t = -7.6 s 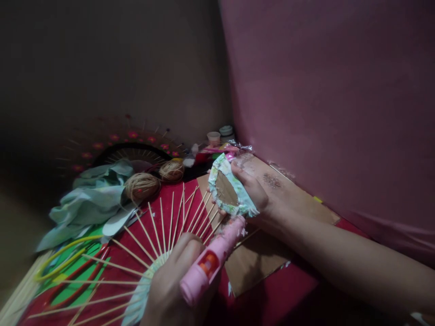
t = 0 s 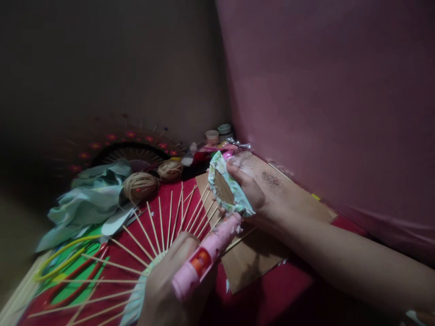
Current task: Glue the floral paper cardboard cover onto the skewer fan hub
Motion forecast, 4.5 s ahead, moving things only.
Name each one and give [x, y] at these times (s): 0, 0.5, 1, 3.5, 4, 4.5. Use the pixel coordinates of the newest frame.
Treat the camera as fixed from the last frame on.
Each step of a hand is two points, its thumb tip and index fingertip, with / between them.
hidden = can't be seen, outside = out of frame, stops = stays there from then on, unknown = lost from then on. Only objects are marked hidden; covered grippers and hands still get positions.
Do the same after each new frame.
pink hot glue gun: [207, 255] [187, 235] [172, 219] hidden hidden [161, 232]
floral paper cardboard cover: [228, 187] [227, 187] [253, 174] hidden hidden [276, 204]
right hand: [224, 160]/[206, 174] [224, 160]/[206, 176] [244, 154]/[228, 160] [175, 163]/[174, 159] [173, 156]/[172, 152] [142, 100]/[139, 96]

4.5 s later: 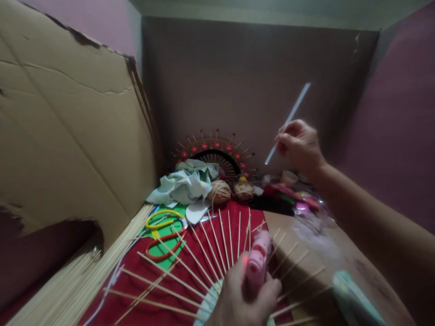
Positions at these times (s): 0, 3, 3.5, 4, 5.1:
pink hot glue gun: [258, 260] [286, 293] [288, 294] [275, 272] hidden
floral paper cardboard cover: [355, 297] [355, 297] [355, 297] [355, 297] outside
translucent glue stick: [288, 123] hidden hidden outside hidden
left hand: [277, 281]/[273, 281] [279, 320]/[268, 274] outside/[269, 279] [287, 304]/[277, 280] unknown

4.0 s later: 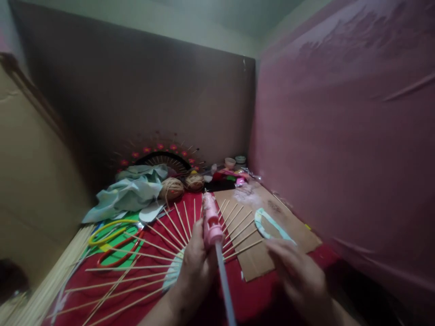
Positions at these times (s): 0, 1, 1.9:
floral paper cardboard cover: [272, 230] [248, 247] [248, 264]
translucent glue stick: [226, 285] hidden [150, 291]
right hand: [274, 254]/[263, 244] [260, 266]/[262, 229] [250, 243]/[229, 253]

